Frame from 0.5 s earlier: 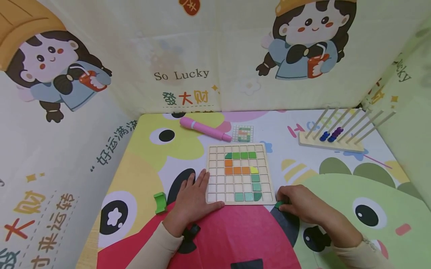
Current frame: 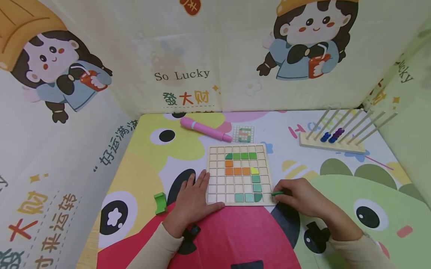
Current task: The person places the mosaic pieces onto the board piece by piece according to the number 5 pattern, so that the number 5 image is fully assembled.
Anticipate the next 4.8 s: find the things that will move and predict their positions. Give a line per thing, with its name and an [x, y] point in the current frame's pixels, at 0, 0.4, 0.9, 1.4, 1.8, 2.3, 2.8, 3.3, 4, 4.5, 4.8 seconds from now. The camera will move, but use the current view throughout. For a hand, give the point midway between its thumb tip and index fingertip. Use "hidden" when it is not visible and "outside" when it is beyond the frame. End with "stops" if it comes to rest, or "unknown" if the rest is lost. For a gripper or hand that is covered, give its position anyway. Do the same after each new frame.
dark green rounded-corner mosaic tile: [277, 194] [256, 182] [239, 193] [233, 195] [231, 197] stops
bright green square mosaic tile: hidden hidden hidden [291, 192] [291, 192] [291, 192] [291, 192] [290, 192] [289, 191] [287, 192] [274, 183]
right hand: [275, 200] [258, 188] [239, 194] [231, 194] [228, 196] [228, 196] [234, 190] [282, 185] [293, 198] [290, 194] [278, 186]

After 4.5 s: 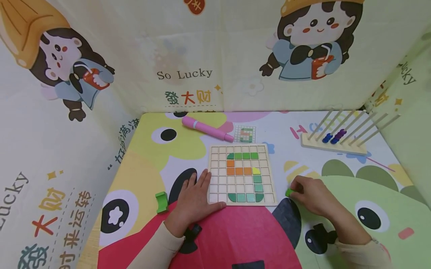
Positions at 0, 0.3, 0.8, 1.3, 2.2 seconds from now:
bright green square mosaic tile: [289, 193] [276, 184] [243, 182] [230, 187] [230, 188]
right hand: [292, 195] [279, 187] [246, 183] [232, 188] [229, 190]

